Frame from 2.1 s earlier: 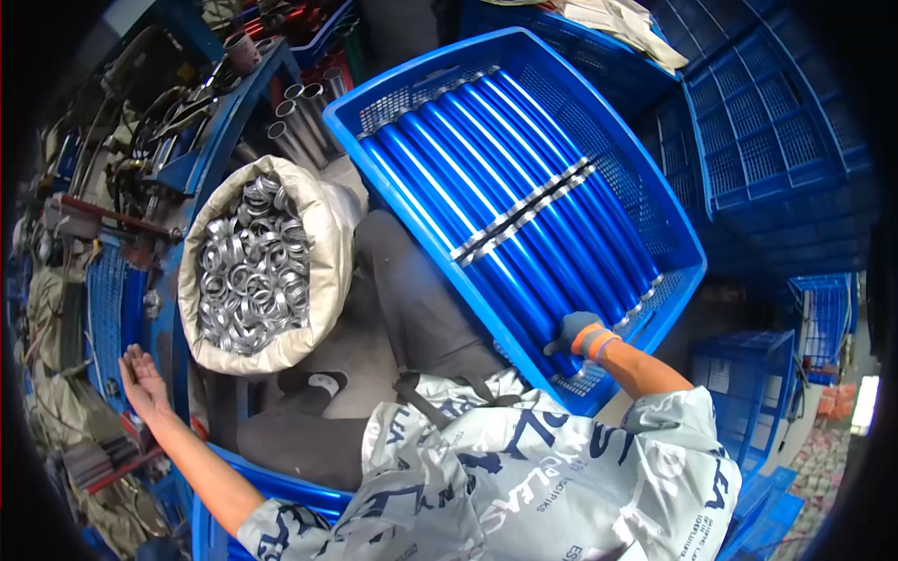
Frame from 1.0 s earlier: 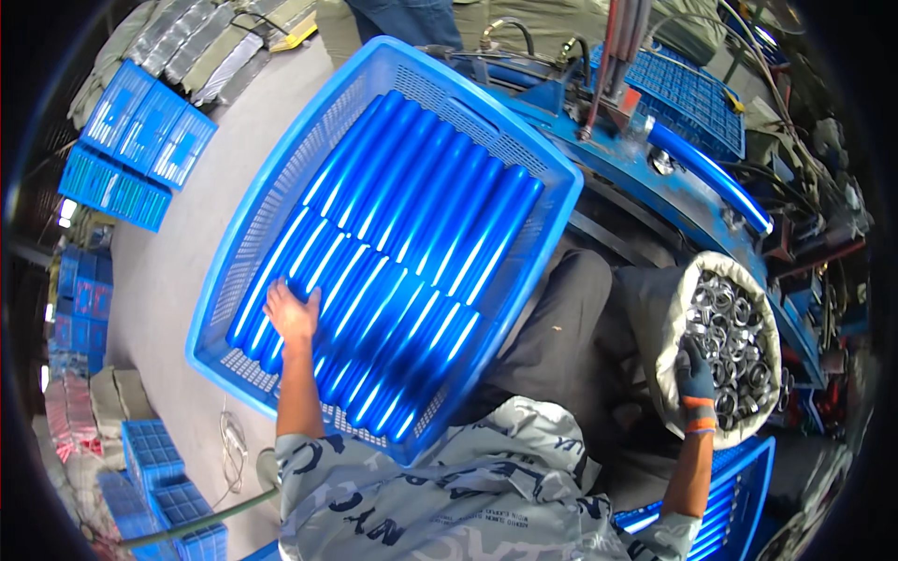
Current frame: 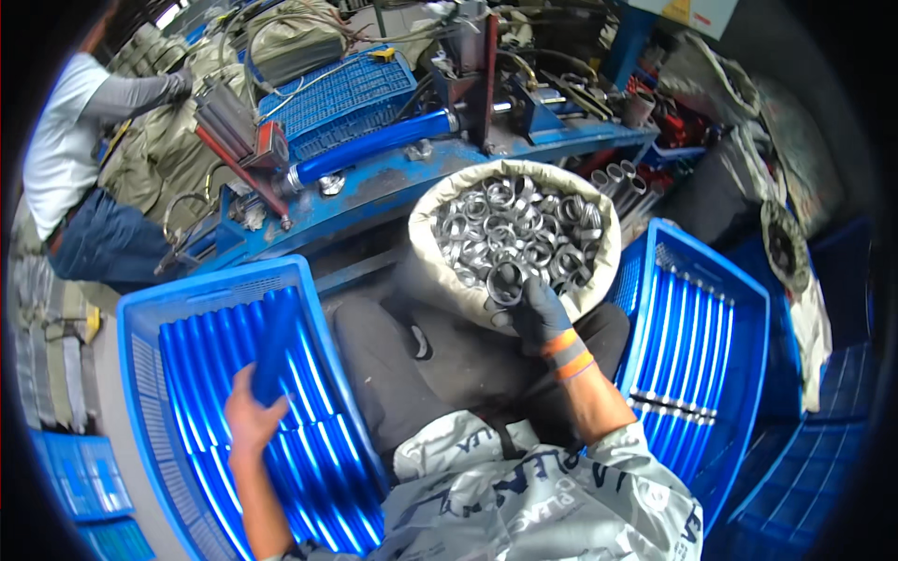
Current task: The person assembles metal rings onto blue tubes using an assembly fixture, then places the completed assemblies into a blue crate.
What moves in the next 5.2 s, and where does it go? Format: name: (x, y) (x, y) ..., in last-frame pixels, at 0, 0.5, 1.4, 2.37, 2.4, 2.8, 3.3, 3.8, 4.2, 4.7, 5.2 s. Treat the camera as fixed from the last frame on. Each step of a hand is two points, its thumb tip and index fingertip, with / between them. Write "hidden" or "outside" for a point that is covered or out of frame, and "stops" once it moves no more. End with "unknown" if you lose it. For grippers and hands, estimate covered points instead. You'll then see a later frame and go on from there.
blue tube with metal end rings: (373, 143) (373, 143) (373, 143) (373, 143) (373, 143) (373, 147) (318, 83) (725, 184) (756, 351) (620, 476) (601, 458)
blue tube: (272, 358) (415, 335) (376, 315) (389, 303) (391, 299) (318, 301) (315, 304) (374, 146) (371, 140) (393, 138) (386, 141)
metal ring: (505, 283) (515, 303) (243, 320) (267, 324) (269, 318) (236, 360) (227, 358) (291, 186) hidden hidden hidden
metal ring: hidden hidden hidden (513, 278) (515, 274) (392, 239) (394, 242) (455, 113) hidden hidden hidden
left hand: (286, 403)/(259, 372) (403, 358)/(411, 317) (335, 315)/(353, 298) (367, 304)/(377, 289) (365, 301)/(376, 287) (285, 321)/(309, 303) (298, 311)/(309, 301) (365, 134)/(373, 148) (377, 140)/(389, 152) (381, 149)/(400, 162) (358, 148)/(368, 155)
right hand: (526, 287)/(509, 270) (521, 330)/(518, 282) (541, 275)/(547, 258) (514, 288)/(510, 254) (512, 285)/(507, 252) (399, 137)/(412, 107) (397, 80)/(389, 34) (665, 241)/(676, 207) (729, 373)/(741, 362) (613, 497)/(625, 495) (605, 461)/(602, 456)

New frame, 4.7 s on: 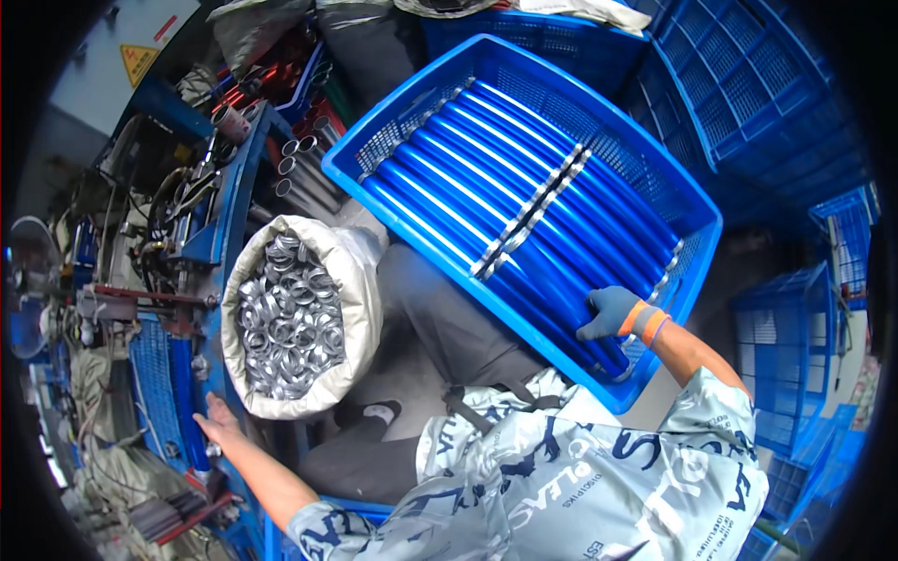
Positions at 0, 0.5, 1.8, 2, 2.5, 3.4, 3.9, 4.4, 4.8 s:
blue tube with metal end rings: (568, 306) (539, 318) hidden hidden (513, 311) stops
blue tube: hidden hidden outside outside (298, 506) (320, 500) (300, 482) (297, 489) (301, 496)
metal ring: hidden hidden hidden hidden (264, 425) (279, 434) (249, 422) outside outside
metal ring: hidden hidden hidden hidden (288, 401) (315, 414) (296, 372) (269, 404) (278, 415)
left hand: (188, 412)/(205, 394) (181, 438)/(190, 427) outside outside (316, 549)/(272, 541) (321, 546)/(279, 524) (304, 520)/(267, 510) (274, 533)/(265, 512) (278, 537)/(270, 519)
right hand: (581, 334)/(592, 310) (540, 321)/(535, 319) (306, 275)/(298, 271) (300, 289)/(296, 283) (267, 419)/(251, 413) (305, 448)/(258, 416) (287, 396)/(271, 388) (282, 409)/(269, 396) (296, 433)/(258, 400)

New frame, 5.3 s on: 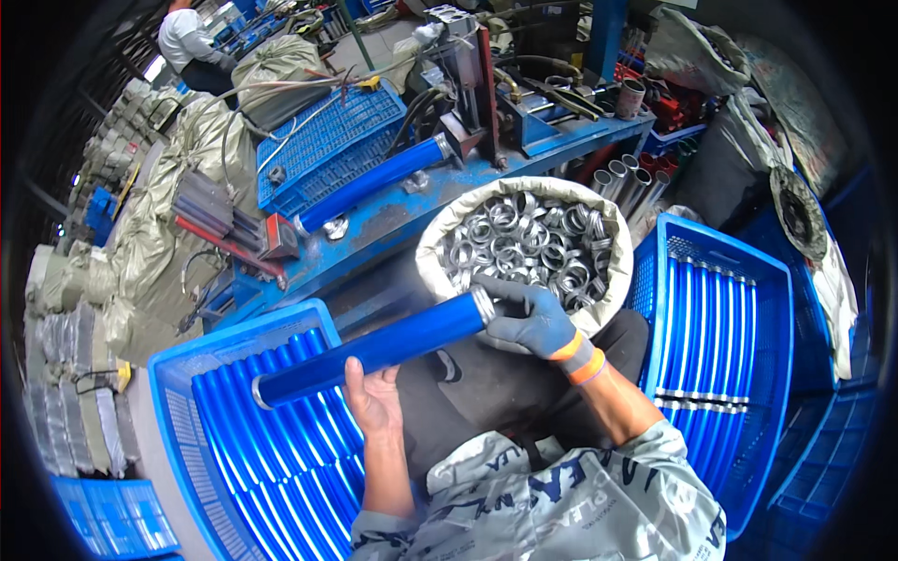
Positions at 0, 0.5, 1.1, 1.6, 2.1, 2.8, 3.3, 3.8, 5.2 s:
blue tube: (372, 181) (357, 188) (591, 41) (705, 180) (794, 395) (677, 328) stops
blue tube: (376, 349) (320, 370) (377, 211) (371, 187) (364, 187) stops
blue tube: hidden hidden hidden hidden hidden hidden hidden (355, 533) (419, 371)
metal ring: (300, 226) (293, 229) (452, 121) (717, 45) (852, 304) (685, 251) hidden hidden hidden
metal ring: (443, 146) (434, 150) (554, 239) (650, 332) (702, 480) (640, 395) hidden hidden hidden
metal ring: (261, 393) (258, 433) (283, 253) (297, 232) hidden hidden hidden (297, 230) (297, 230)
metal ring: (483, 304) (381, 314) (477, 171) (447, 148) hidden hidden hidden (438, 149) (438, 149)
left hand: (347, 366)/(357, 343) (290, 399)/(307, 378) (367, 206)/(370, 204) (365, 175)/(373, 193) (348, 200)/(364, 203) (395, 306)/(393, 296) (394, 400)/(387, 392) (385, 520)/(357, 518) (421, 391)/(417, 346)
right hand: (488, 331)/(477, 282) (364, 191)/(362, 154) (528, 110)/(542, 70) (660, 260)/(679, 225) (764, 420)/(787, 401) (672, 343)/(690, 320) (643, 258)/(643, 234) (548, 271)/(548, 237) (560, 302)/(548, 266)

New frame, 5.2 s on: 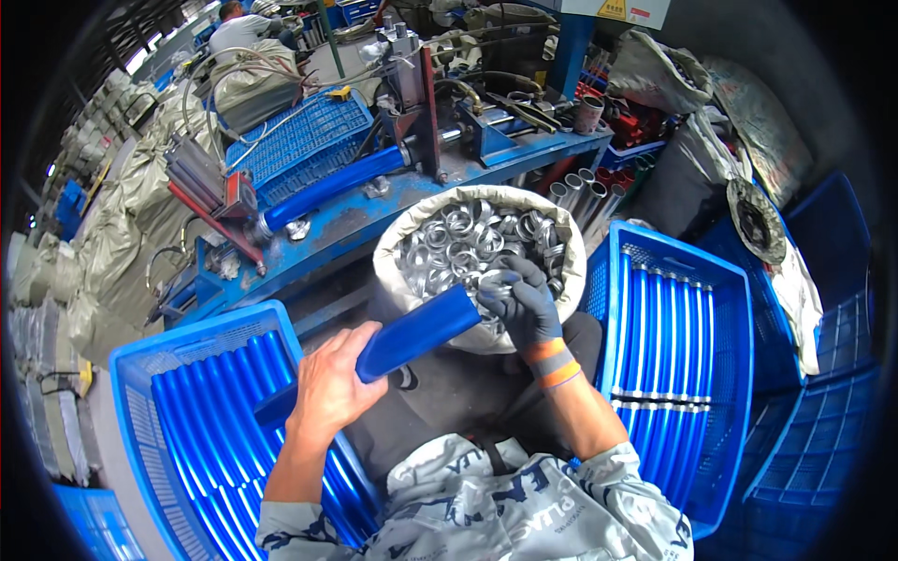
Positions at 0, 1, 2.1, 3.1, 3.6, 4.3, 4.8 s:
blue tube: (379, 352) (301, 327) (355, 321) (367, 319) (374, 321) (368, 299) (214, 298)
metal ring: (494, 288) (210, 237) (262, 376) (262, 370) (241, 370) (273, 349) (200, 287)
metal ring: hidden hidden (490, 265) (487, 278) (482, 283) (436, 271) (286, 321)
left hand: (381, 373)/(378, 327) (321, 319)/(313, 301) (301, 348)/(318, 329) (304, 344)/(318, 323) (318, 343)/(326, 321) (308, 321)/(328, 307) (288, 309)/(270, 299)
right hand: (515, 290)/(504, 257) (548, 280)/(541, 266) (510, 272)/(483, 237) (482, 312)/(502, 235) (485, 308)/(484, 252) (494, 275)/(487, 242) (329, 182)/(327, 140)

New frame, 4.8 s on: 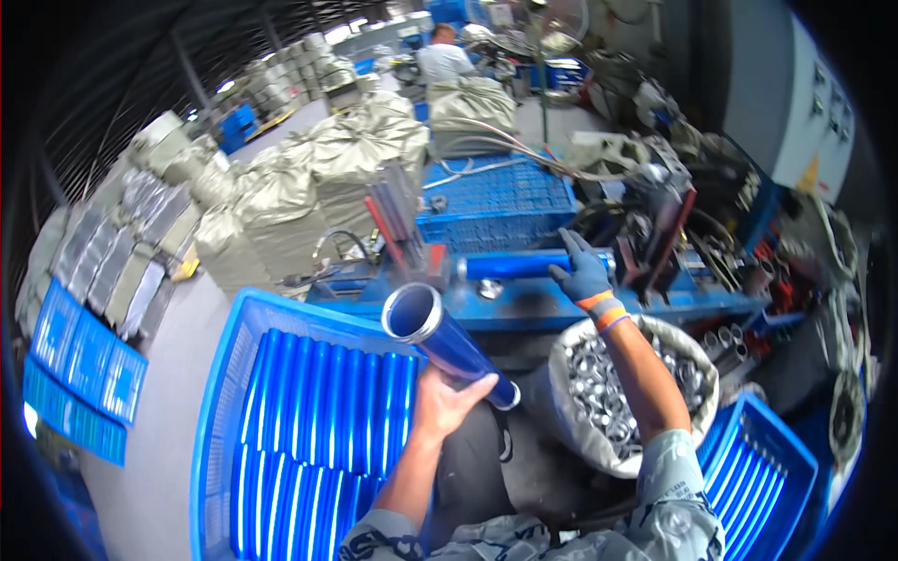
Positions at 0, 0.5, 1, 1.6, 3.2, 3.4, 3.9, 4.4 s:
blue tube: (530, 264) (537, 268) (517, 262) (826, 365) (720, 476) hidden hidden hidden
blue tube: (452, 348) (498, 329) (446, 364) (534, 257) (547, 269) stops
blue tube: hidden hidden hidden hidden hidden hidden (370, 540) (480, 405)
metal ring: (462, 266) (476, 230) (463, 222) hidden (757, 416) hidden hidden hidden
metal ring: (609, 262) hidden hidden (715, 449) hidden hidden hidden hidden
metal ring: (411, 311) (382, 317) (327, 365) (451, 260) hidden hidden (461, 266) (461, 266)
metal ring: (508, 397) (596, 343) (549, 362) (609, 255) hidden hidden (608, 262) (608, 262)
left hand: (496, 377)/(478, 358) (474, 332)/(475, 328) (417, 369)/(421, 361) (528, 245)/(525, 256) (407, 399)/(400, 391) (379, 496)/(356, 499) (391, 559)/(379, 552) (467, 458)/(457, 425)
right hand: (553, 269)/(565, 229) (580, 283)/(579, 244) (547, 298)/(551, 271) (754, 430)/(783, 382) (720, 480)/(740, 474) (705, 437)/(716, 416) (603, 439)/(601, 422) (640, 420)/(634, 418)

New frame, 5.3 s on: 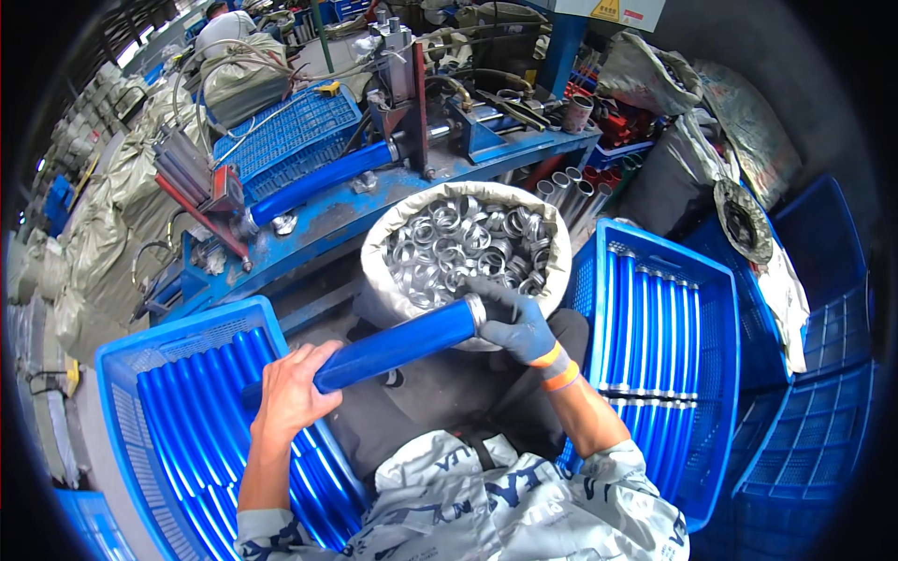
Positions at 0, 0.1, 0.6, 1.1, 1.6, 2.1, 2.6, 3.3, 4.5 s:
blue tube: (320, 178) (320, 178) (320, 178) (320, 178) (320, 178) (320, 178) (320, 178) (320, 178) (545, 72)
blue tube: (368, 358) (368, 356) (258, 337) (312, 351) (318, 349) (331, 331) (326, 332) (326, 326) (340, 199)
metal ring: (250, 219) (250, 219) (250, 219) (250, 219) (250, 219) (250, 219) (250, 219) (250, 219) outside
metal ring: (391, 150) (391, 150) (391, 150) (391, 150) (391, 150) (391, 150) (391, 150) (391, 150) (497, 207)
metal ring: (476, 313) (474, 313) (142, 286) (206, 362) (219, 370) (229, 364) (216, 366) (214, 356) (246, 231)
metal ring: hidden hidden hidden hidden hidden (449, 301) (450, 308) (436, 291) (433, 164)
left hand: (336, 389)/(339, 346) (338, 389)/(340, 347) (277, 348)/(272, 321) (290, 351)/(301, 333) (302, 348)/(315, 333) (313, 334)/(321, 320) (308, 335)/(314, 319) (313, 328)/(319, 313) (330, 196)/(330, 200)
right hand: (481, 332)/(472, 283) (478, 331)/(469, 286) (446, 308)/(434, 287) (443, 315)/(439, 300) (433, 311)/(438, 305) (446, 322)/(448, 292) (448, 331)/(443, 277) (435, 313)/(429, 265) (485, 172)/(495, 146)

